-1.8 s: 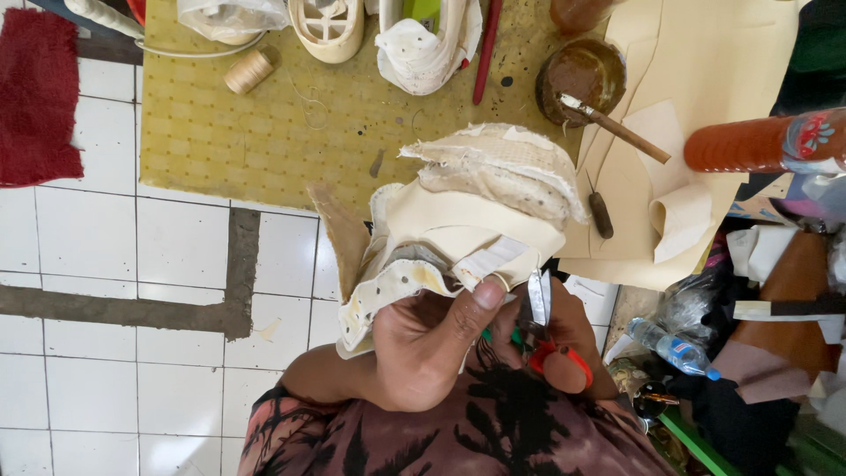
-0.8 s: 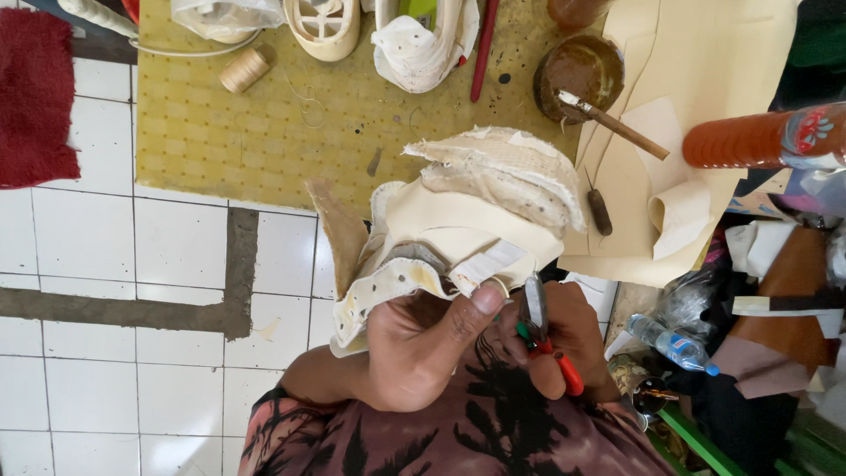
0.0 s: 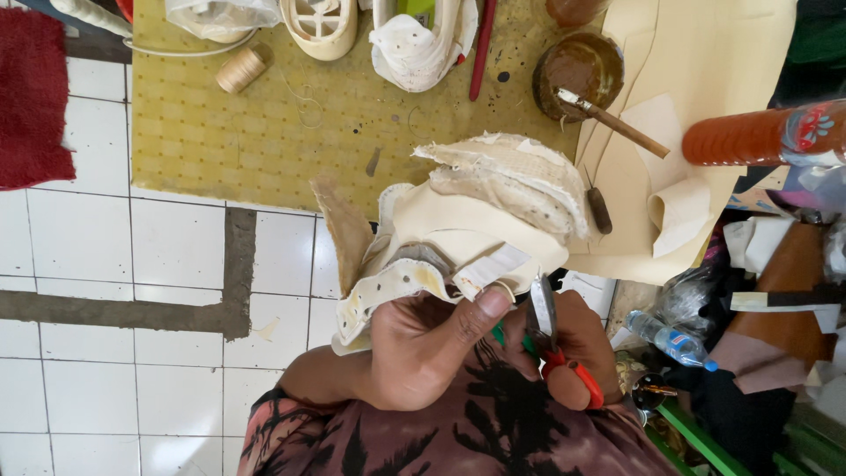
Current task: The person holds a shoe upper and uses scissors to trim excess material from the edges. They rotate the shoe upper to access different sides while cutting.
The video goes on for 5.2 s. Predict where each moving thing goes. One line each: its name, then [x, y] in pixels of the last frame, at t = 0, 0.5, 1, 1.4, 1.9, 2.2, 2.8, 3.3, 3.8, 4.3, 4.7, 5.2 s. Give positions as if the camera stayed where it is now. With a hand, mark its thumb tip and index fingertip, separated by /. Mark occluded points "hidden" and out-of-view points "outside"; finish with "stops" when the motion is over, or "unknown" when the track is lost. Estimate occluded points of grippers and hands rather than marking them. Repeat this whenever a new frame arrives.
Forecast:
cream shoe upper: [463, 230] [461, 228] [463, 235] [462, 240] [460, 240] [461, 243] [461, 243] [476, 217] [504, 201] [462, 177] [455, 196] [440, 201]
scissors with red and green handles: [547, 340] [545, 340] [545, 346] [547, 350] [546, 350] [548, 352] [550, 350] [631, 269] [656, 203] [630, 210] [642, 226] [641, 221]
left hand: [501, 307]/[516, 274] [503, 301]/[519, 288] [503, 303]/[510, 315] [502, 310]/[513, 326] [501, 306]/[511, 332] [498, 308]/[514, 310] [499, 308]/[520, 307] [507, 294]/[452, 335] [514, 282]/[506, 271] [490, 250]/[494, 253] [472, 286]/[495, 268] [472, 331]/[490, 244]
right hand: [572, 398]/[513, 361] [561, 397]/[537, 379] [568, 403]/[526, 375] [569, 409]/[514, 355] [566, 410]/[513, 356] [569, 415]/[517, 356] [567, 411]/[532, 375] [564, 309]/[602, 261] [567, 217]/[621, 198] [534, 207]/[593, 201] [533, 236]/[596, 221] [531, 225]/[588, 209]

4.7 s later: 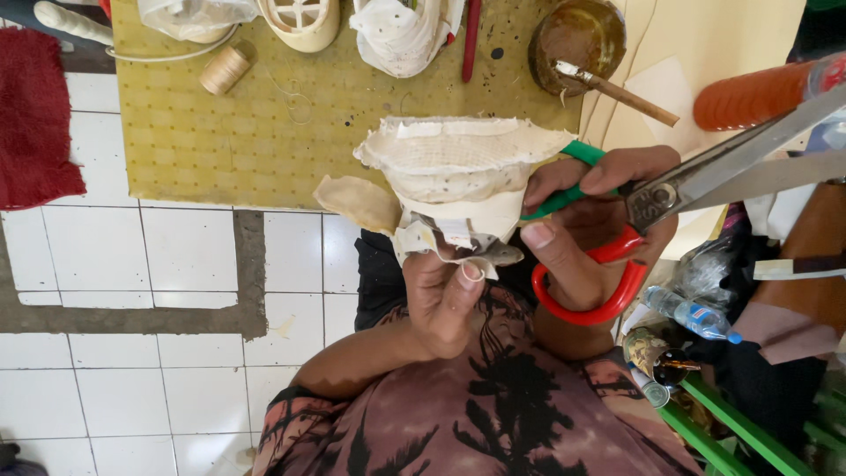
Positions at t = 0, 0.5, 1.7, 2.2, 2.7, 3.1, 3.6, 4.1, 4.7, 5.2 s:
cream shoe upper: [449, 182] [433, 189] [420, 166] [420, 272] [399, 320] [408, 336] [411, 349] [420, 358] [440, 365] [451, 361]
scissors with red and green handles: [650, 201] [649, 197] [528, 143] [585, 200] [558, 311] [564, 314] [567, 323] [587, 326] [612, 321] [615, 334]
left hand: [474, 275]/[497, 256] [477, 323]/[491, 231] [423, 310]/[343, 191] [450, 340]/[427, 216] [411, 328]/[386, 285] [396, 330]/[394, 301] [400, 337]/[402, 311] [431, 327]/[427, 296] [456, 353]/[453, 282] [458, 351]/[454, 283]
right hand: [533, 220]/[600, 199] [530, 209]/[590, 187] [469, 188]/[499, 154] [513, 257]/[538, 198] [583, 316]/[562, 272] [586, 317]/[568, 270] [584, 317]/[577, 277] [591, 333]/[591, 277] [599, 383]/[584, 285] [594, 375]/[606, 279]

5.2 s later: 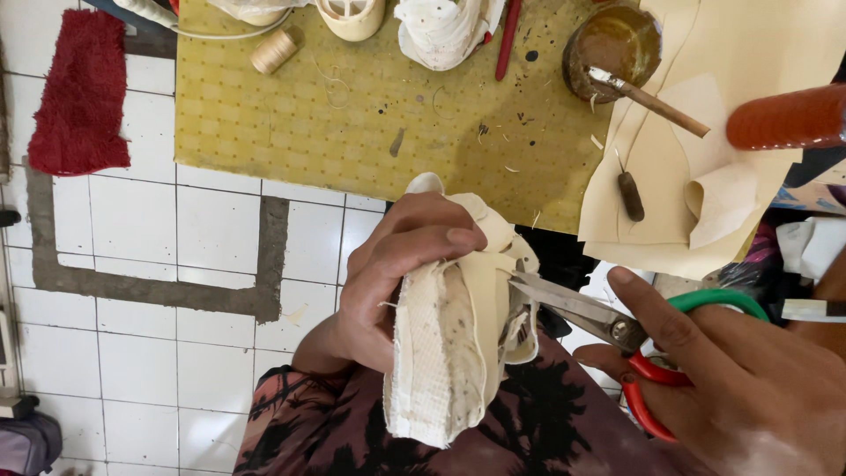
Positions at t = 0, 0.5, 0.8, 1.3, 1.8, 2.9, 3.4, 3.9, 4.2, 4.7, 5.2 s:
cream shoe upper: [456, 324] [459, 330] [456, 332] [464, 336] [454, 341] [460, 340] [467, 309] [481, 305] [489, 312] [499, 322] [489, 329]
scissors with red and green handles: [621, 331] [616, 337] [614, 342] [617, 347] [619, 353] [621, 348] [633, 342] [639, 331] [639, 333] [636, 347] [644, 355]
left hand: [464, 316]/[466, 252] [459, 297]/[471, 257] [457, 299]/[468, 258] [480, 317]/[480, 267] [473, 350]/[483, 266] [455, 380]/[501, 256] [475, 381]/[463, 231] [481, 372]/[479, 233] [459, 312]/[479, 249] [487, 344]/[495, 285] [475, 352]/[496, 290]
right hand: [597, 371]/[616, 273] [590, 357]/[629, 280] [614, 357]/[630, 290] [610, 353]/[639, 295] [585, 375]/[631, 298] [589, 388]/[616, 296] [602, 383]/[633, 293] [599, 359]/[639, 282] [601, 347]/[641, 287] [602, 343]/[641, 292] [600, 383]/[644, 302]

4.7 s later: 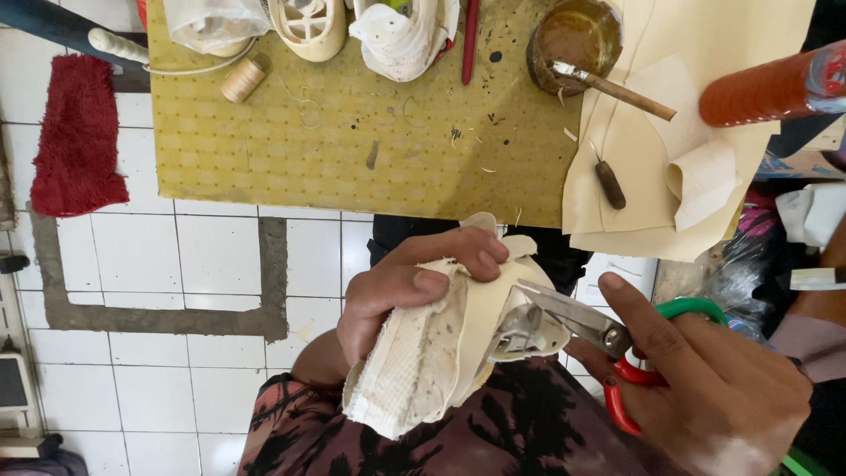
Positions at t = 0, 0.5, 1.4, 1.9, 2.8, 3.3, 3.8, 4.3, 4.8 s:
cream shoe upper: [447, 331] [435, 339] [440, 354] [439, 359] [431, 344] [441, 333] [447, 339] [446, 352] [438, 362]
scissors with red and green handles: [612, 337] [619, 345] [620, 348] [621, 354] [623, 337] [606, 342] [603, 341] [606, 353] [611, 360]
left hand: [441, 353]/[436, 295] [426, 362]/[437, 300] [374, 364]/[454, 310] [403, 346]/[457, 308] [389, 346]/[441, 299] [438, 348]/[429, 336] [431, 353]/[429, 342] [430, 360]/[431, 350] [426, 375]/[434, 351]
right hand: [580, 336]/[610, 282] [581, 376]/[613, 291] [609, 347]/[613, 296] [613, 353]/[613, 302] [605, 340]/[608, 292] [641, 329]/[627, 290] [674, 359]/[626, 292] [631, 343]/[625, 297] [645, 333]/[625, 302]

